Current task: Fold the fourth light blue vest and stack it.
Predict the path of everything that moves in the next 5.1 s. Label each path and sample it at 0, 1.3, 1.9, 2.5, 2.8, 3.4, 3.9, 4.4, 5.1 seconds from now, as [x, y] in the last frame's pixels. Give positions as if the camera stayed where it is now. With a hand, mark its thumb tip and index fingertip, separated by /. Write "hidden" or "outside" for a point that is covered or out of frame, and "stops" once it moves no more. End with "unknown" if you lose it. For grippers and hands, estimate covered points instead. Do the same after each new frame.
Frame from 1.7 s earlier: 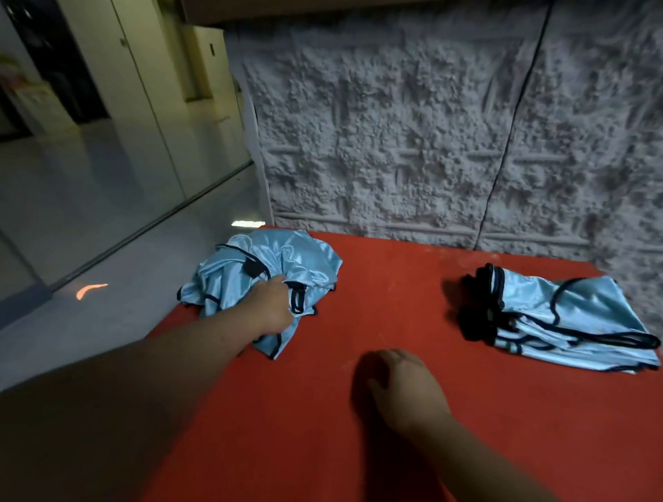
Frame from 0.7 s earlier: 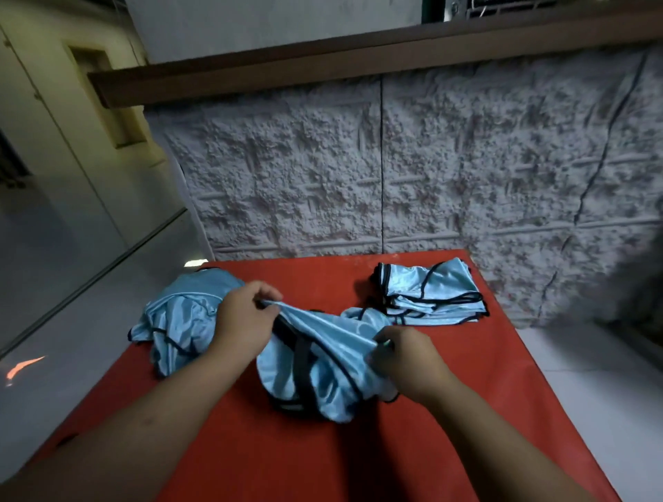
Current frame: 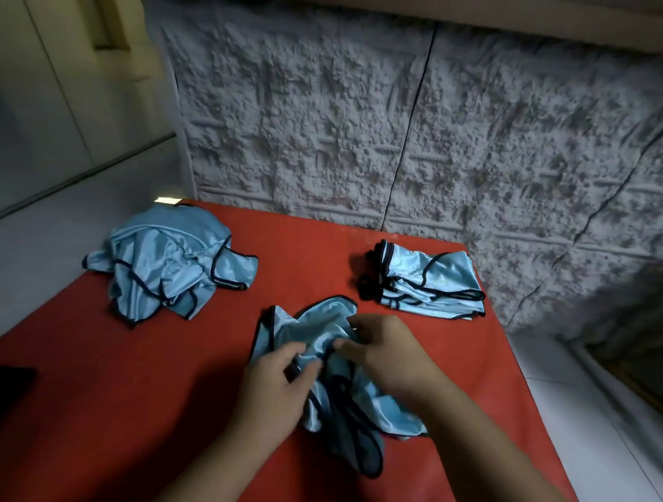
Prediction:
light blue vest with black trim: [334, 373] [360, 349] [361, 361] [358, 350] [362, 360] [371, 389] [371, 383] [358, 386] [363, 395]
left hand: [320, 363]/[321, 355] [219, 331]/[244, 316] [261, 340]/[260, 332] [239, 375]/[255, 328] [250, 378]/[258, 370] [262, 477]/[273, 441] [234, 443]/[281, 453] [235, 422]/[250, 420] [253, 413]/[261, 391]
right hand: [334, 344]/[352, 350] [461, 326]/[446, 337] [407, 432]/[442, 432] [376, 432]/[377, 400] [423, 405]/[417, 398] [468, 413]/[457, 412] [426, 480]/[430, 453] [401, 448]/[400, 434] [429, 443]/[446, 382]

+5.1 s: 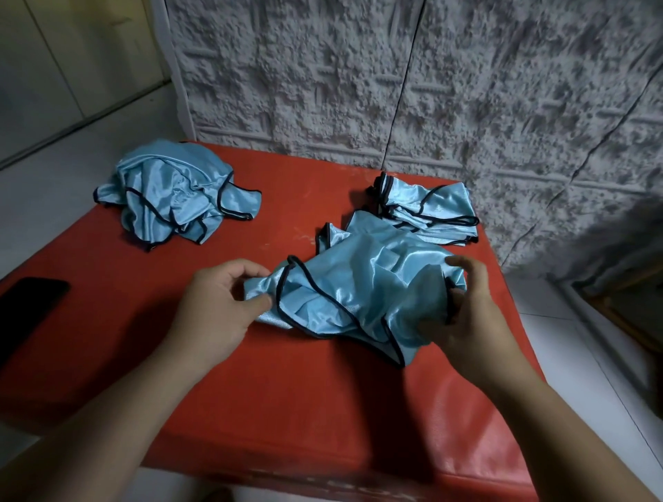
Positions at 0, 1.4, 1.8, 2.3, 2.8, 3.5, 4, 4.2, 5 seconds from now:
light blue vest with black trim: [363, 285] [362, 372] [346, 362] [311, 322] [297, 329] [288, 318] [289, 337] [289, 342] [292, 359]

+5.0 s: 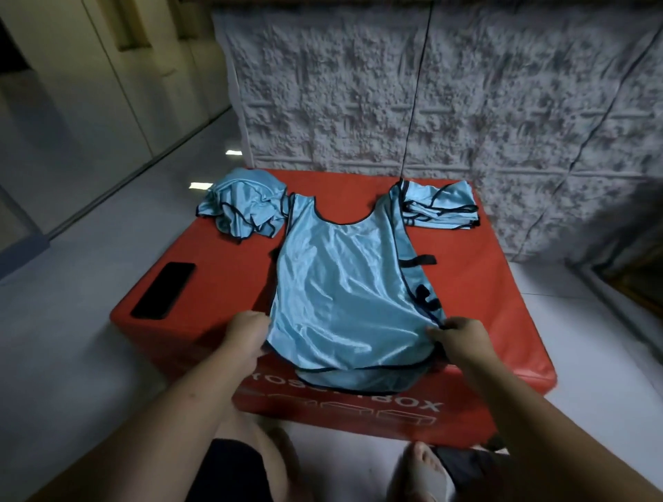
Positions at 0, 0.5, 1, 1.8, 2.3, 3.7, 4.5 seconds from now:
light blue vest with black trim: [347, 295] [357, 296] [354, 288] [348, 295] [354, 307] stops
left hand: [270, 326]/[279, 324] [308, 343]/[309, 344] [296, 330]/[289, 335] [256, 333]/[266, 337] [287, 340]/[284, 343] [273, 339]/[265, 338] [259, 343]/[273, 333]
right hand: [426, 333]/[437, 342] [420, 337]/[427, 349] [439, 333]/[448, 336] [432, 352]/[441, 354] [451, 350]/[445, 342] [447, 337]/[455, 350] [456, 350]/[466, 352]

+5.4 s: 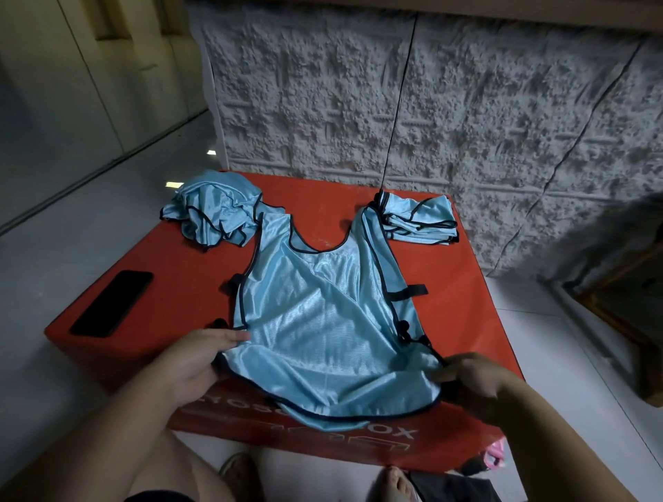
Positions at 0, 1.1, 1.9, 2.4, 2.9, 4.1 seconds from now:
light blue vest with black trim: [323, 321] [325, 303] [327, 311] [326, 312] [326, 295] [310, 329]
left hand: [241, 346]/[253, 340] [246, 350]/[249, 342] [241, 355]/[252, 344] [244, 337]/[250, 326] [219, 342]/[227, 332] [189, 375]/[195, 364]
right hand: [418, 382]/[421, 380] [450, 330]/[448, 346] [439, 364]/[443, 361] [430, 347]/[432, 359] [440, 341]/[441, 351] [414, 349]/[438, 362]

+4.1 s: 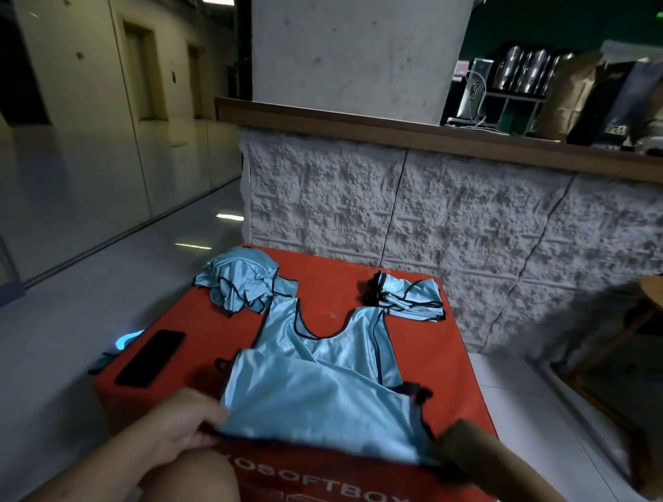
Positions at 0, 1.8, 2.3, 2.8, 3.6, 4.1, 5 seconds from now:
light blue vest with black trim: [323, 388] [341, 355] [328, 417] [326, 387] [322, 393] [322, 389] [328, 389]
left hand: [228, 421]/[231, 412] [234, 360]/[236, 356] [229, 403]/[230, 399] [255, 326]/[256, 330] [276, 347]/[269, 351] [281, 344]/[279, 340] [282, 347]/[281, 332]
right hand: [404, 408]/[425, 425] [458, 390]/[461, 393] unknown

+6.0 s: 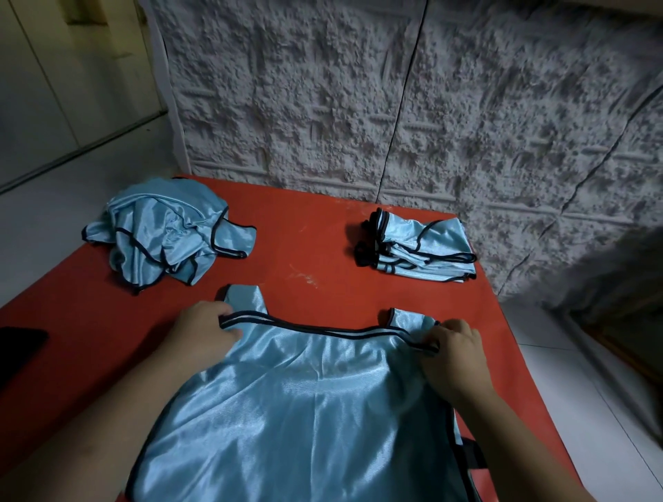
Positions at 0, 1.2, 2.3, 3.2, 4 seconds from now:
light blue vest with black trim: [311, 414] [323, 392] [348, 385] [355, 388] [360, 390]
left hand: [236, 332]/[231, 336] [289, 340]/[273, 313] [331, 386]/[312, 336] [288, 340]/[277, 303] [352, 422]/[324, 367]
right hand: [414, 354]/[418, 348] [364, 355]/[365, 312] [407, 350]/[415, 323] [409, 369]/[418, 338] [426, 360]/[445, 357]

